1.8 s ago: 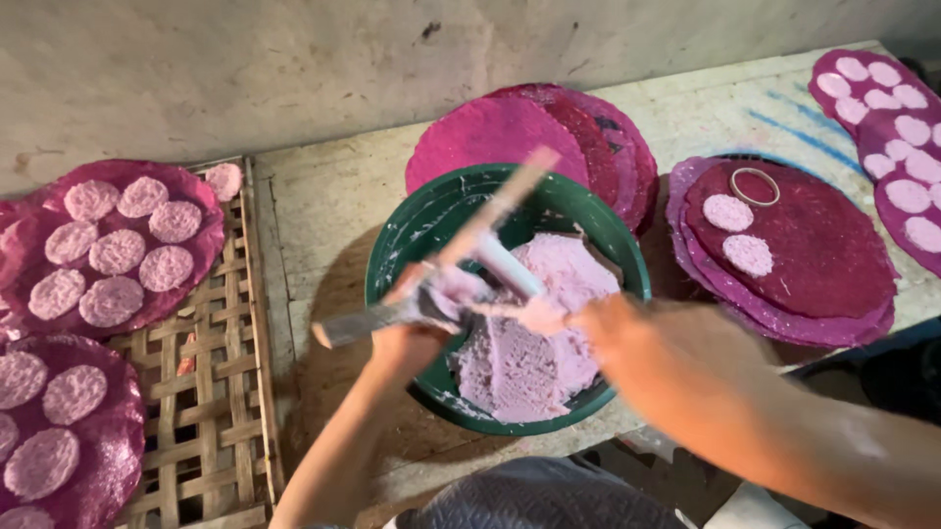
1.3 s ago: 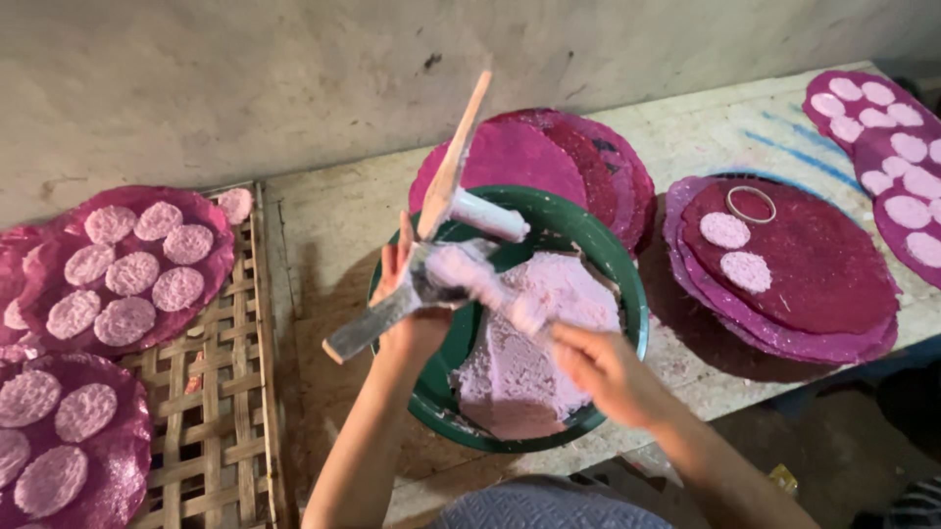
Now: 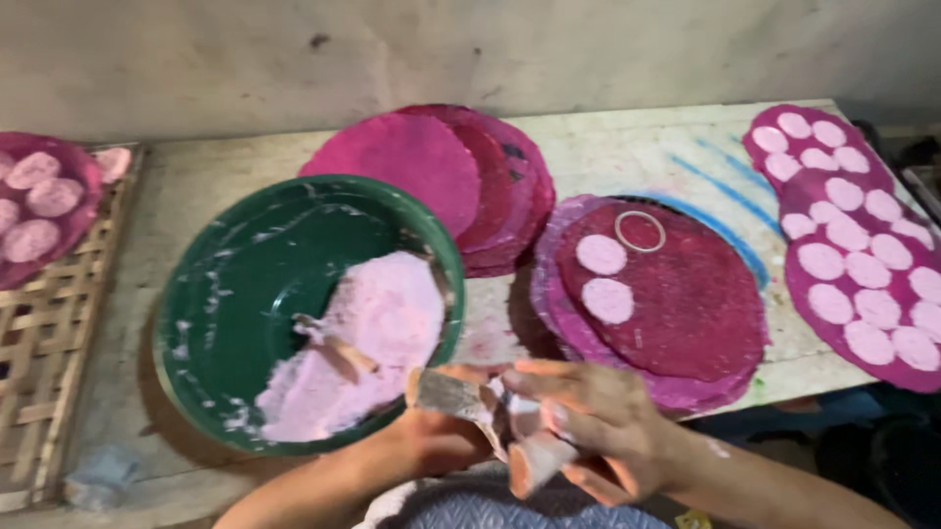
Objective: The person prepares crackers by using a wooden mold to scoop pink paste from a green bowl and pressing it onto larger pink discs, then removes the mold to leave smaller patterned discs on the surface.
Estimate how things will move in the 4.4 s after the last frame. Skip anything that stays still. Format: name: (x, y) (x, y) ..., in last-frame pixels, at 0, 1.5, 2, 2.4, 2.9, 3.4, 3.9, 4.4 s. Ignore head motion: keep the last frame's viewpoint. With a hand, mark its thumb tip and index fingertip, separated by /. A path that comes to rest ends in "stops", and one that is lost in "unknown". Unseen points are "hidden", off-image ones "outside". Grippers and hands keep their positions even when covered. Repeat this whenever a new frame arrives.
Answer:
wooden press base with brass barrel: (482, 407) (772, 308) (743, 312) (655, 310) (608, 265) (622, 268) (603, 275) (610, 265)
wooden press plunger: (541, 448) (855, 331) (814, 344) (705, 283) (632, 247) (643, 248) (622, 255) (634, 245)
thin white ring: (640, 231) (640, 231) (607, 300) (614, 267) stops
round tray stacked with magenta mesh mats: (651, 301) (662, 290) (662, 275) stops
left hand: (510, 441)/(529, 419) (575, 324)/(535, 285) (616, 342)/(619, 308) (594, 227)/(628, 173) (516, 198)/(531, 196) (538, 202)/(553, 199) (521, 200)/(536, 198) (527, 190)/(546, 190)
right hand: (560, 454)/(554, 403) (820, 401)/(755, 348) (784, 402)/(728, 370) (741, 313)/(683, 355) (670, 257)/(679, 313) (679, 262)/(706, 308) (654, 269)/(660, 313) (666, 259)/(681, 301)

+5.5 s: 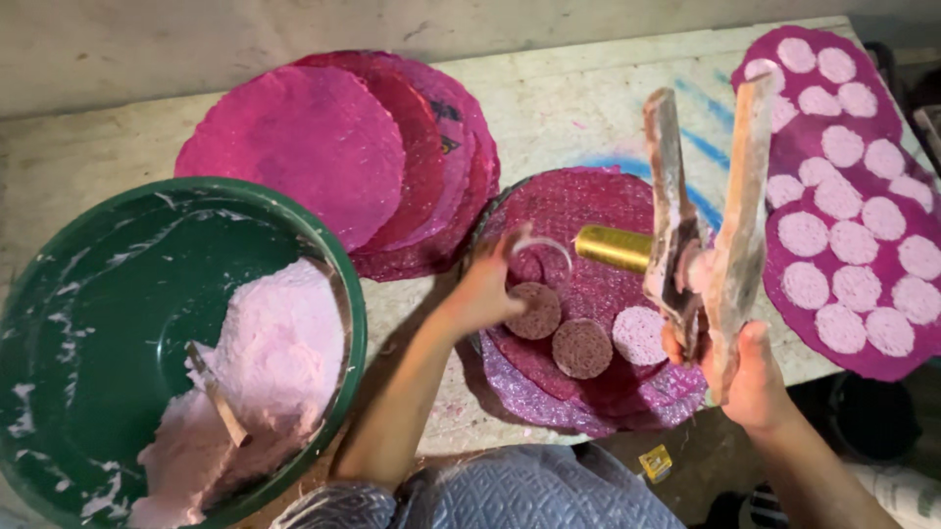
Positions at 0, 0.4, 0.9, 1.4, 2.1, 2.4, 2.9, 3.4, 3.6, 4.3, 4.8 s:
wooden press base with brass barrel: (672, 262) (655, 257) (545, 235) (555, 221) (554, 222) (549, 220) (574, 222) (739, 303) (770, 329) (508, 523) outside
wooden press plunger: (732, 264) (703, 262) (567, 207) (573, 199) (570, 199) (564, 197) (599, 217) (771, 310) (805, 335) outside outside
thin white ring: (541, 264) (541, 236) (536, 241) (536, 241) (536, 241) (536, 241) (536, 241) (547, 239) (579, 209) (587, 217) (587, 217)
left hand: (542, 308)/(528, 220) (567, 250)/(547, 187) (418, 133)/(454, 147) (438, 140)/(467, 155) (436, 139)/(459, 154) (432, 129)/(458, 144) (495, 176)/(505, 173) (563, 267)/(524, 198) (592, 248)/(564, 165) outside/(540, 514) outside
right hand: (770, 327)/(674, 300) (745, 310)/(667, 328) (604, 214)/(625, 267) (603, 203)/(623, 240) (603, 204)/(623, 249) (597, 203)/(612, 238) (640, 248)/(614, 267) (779, 350)/(712, 346) (808, 397)/(743, 368) (622, 526)/(620, 490) outside

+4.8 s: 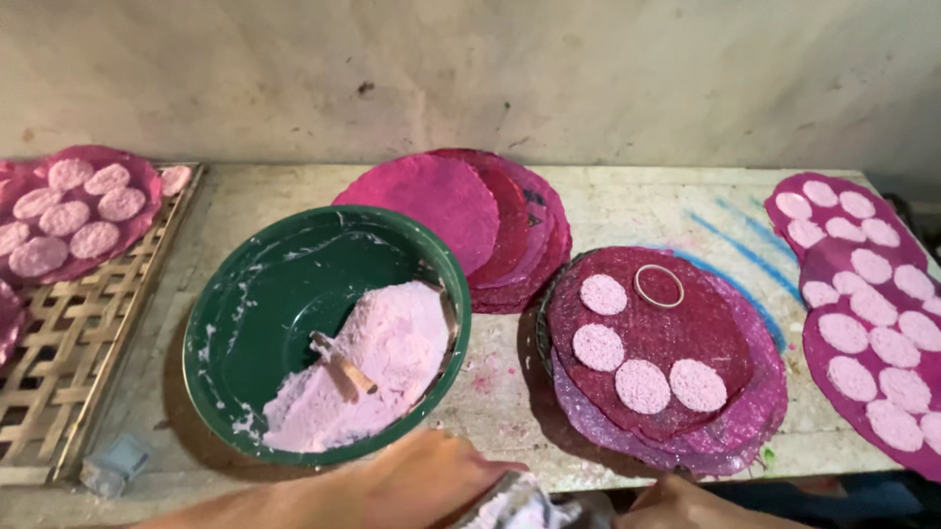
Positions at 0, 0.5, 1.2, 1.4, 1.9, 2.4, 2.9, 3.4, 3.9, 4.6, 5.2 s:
wooden press base with brass barrel: (507, 507) (407, 436) (196, 299) (215, 310) (209, 303) (249, 344) (256, 316) (216, 282) (279, 342) (276, 281) (291, 278)
wooden press plunger: (588, 511) (525, 399) (239, 229) (265, 239) (258, 228) (309, 308) (319, 286) (281, 248) (345, 325) (330, 214) (375, 236)
wooden-handled spatula: (343, 364) (343, 364) (318, 341) (320, 367) (328, 445) (320, 385) (285, 370) (293, 356) (283, 361) (368, 351) (309, 378)
left hand: (472, 504)/(504, 485) (396, 484)/(447, 481) (245, 294)/(234, 270) (246, 306)/(240, 262) (243, 300)/(236, 261) (278, 356)/(288, 302) (273, 330)/(303, 311) (252, 309)/(272, 296) (278, 314)/(312, 308) (295, 300)/(281, 220) (298, 320)/(325, 292)
right hand: outside (569, 349)/(553, 340) (355, 368)/(356, 364) (373, 369)/(376, 367) (352, 470)/(329, 440) (358, 422)/(371, 396) (338, 439)/(330, 396) (345, 431)/(330, 386) (303, 392)/(299, 362) (370, 404)/(365, 391) (336, 393)/(361, 342)

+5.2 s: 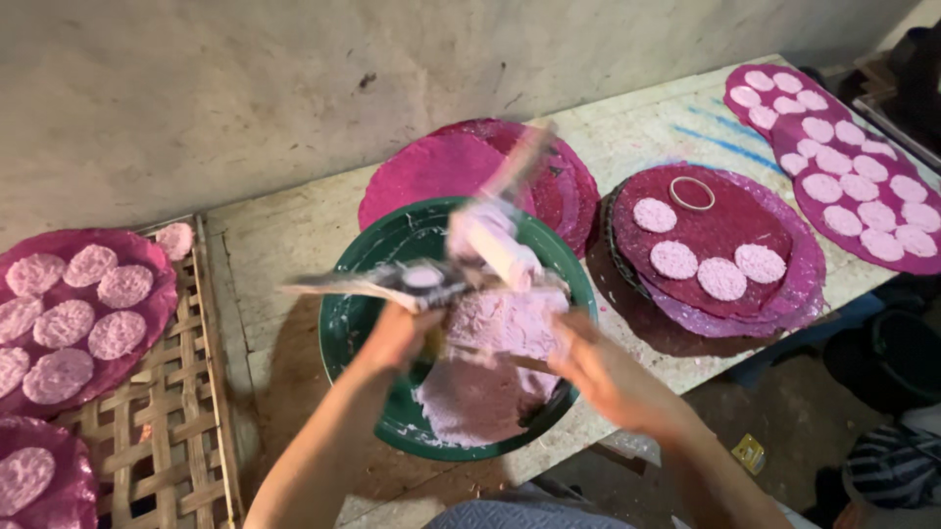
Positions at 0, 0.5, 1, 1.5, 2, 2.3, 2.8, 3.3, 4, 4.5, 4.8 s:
wooden press base with brass barrel: (419, 282) (488, 388) (486, 415) (696, 348) outside (933, 311) (913, 247) (887, 221) (791, 234) (726, 233) (736, 236)
wooden press plunger: (493, 213) (605, 388) (554, 394) (763, 396) outside outside outside outside (821, 195) (736, 209) (746, 211)
wooden-handled spatula: (507, 359) (506, 354) (504, 350) (502, 345) (572, 348) stops
thin white ring: (691, 193) (691, 193) (691, 193) (691, 193) (691, 193) (691, 193) (691, 193) (685, 265) (706, 260) stops
round tray stacked with magenta mesh mats: (715, 250) (715, 250) (715, 250) (715, 250) (716, 251) (701, 267) (726, 250) (729, 241) stops
left hand: (446, 318)/(454, 285) (511, 406)/(516, 386) (506, 432)/(526, 402) (614, 360)/(619, 315) (643, 190)/(629, 189) (614, 239)/(618, 241) (691, 304)/(637, 274) (714, 293)/(706, 278) (710, 191)/(717, 161) (616, 191)/(627, 185) (628, 198)/(640, 191)
right hand: (548, 358)/(543, 307) (605, 426)/(609, 346) (593, 469)/(539, 396) (749, 473)/(719, 404) outside/(920, 359) outside/(926, 339) outside/(900, 285) (924, 302)/(874, 264) (853, 202)/(815, 254) (781, 206)/(784, 263) (786, 206)/(817, 256)

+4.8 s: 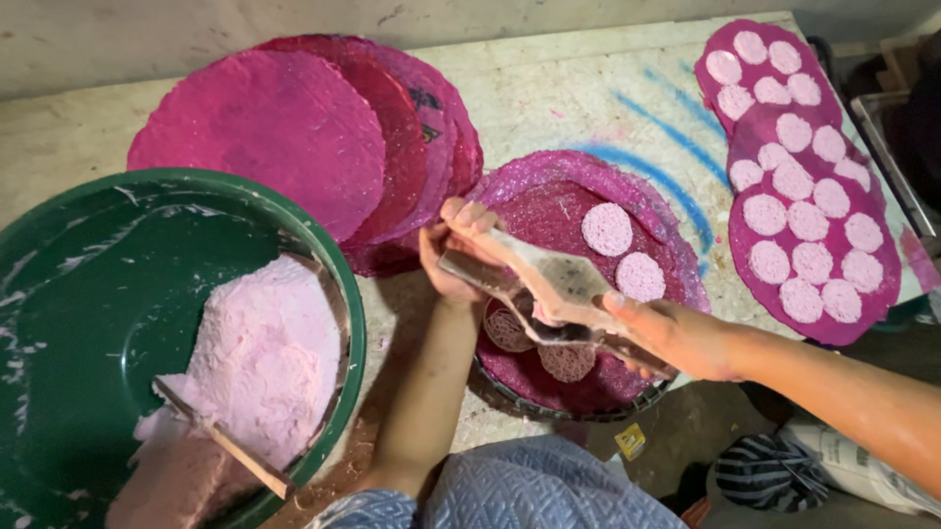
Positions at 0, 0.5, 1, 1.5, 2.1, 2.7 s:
wooden press base with brass barrel: (541, 316) (516, 305) (531, 304) (580, 282) (803, 372) (649, 351)
wooden press plunger: (566, 285) (539, 281) (559, 278) (632, 277) (867, 414) (693, 337)
thin white ring: (512, 325) (512, 325) (512, 325) (512, 325) (581, 302) (618, 324)
left hand: (429, 226)/(449, 219) (403, 205)/(429, 206) (431, 197)/(451, 201) (492, 292)/(500, 232) (569, 335)/(571, 251) (565, 208)/(653, 209)
right hand: (612, 297)/(633, 365) (581, 304)/(593, 353) (601, 295)/(611, 349) (685, 338)/(612, 332) (902, 483)/(782, 391) (723, 359)/(688, 400)

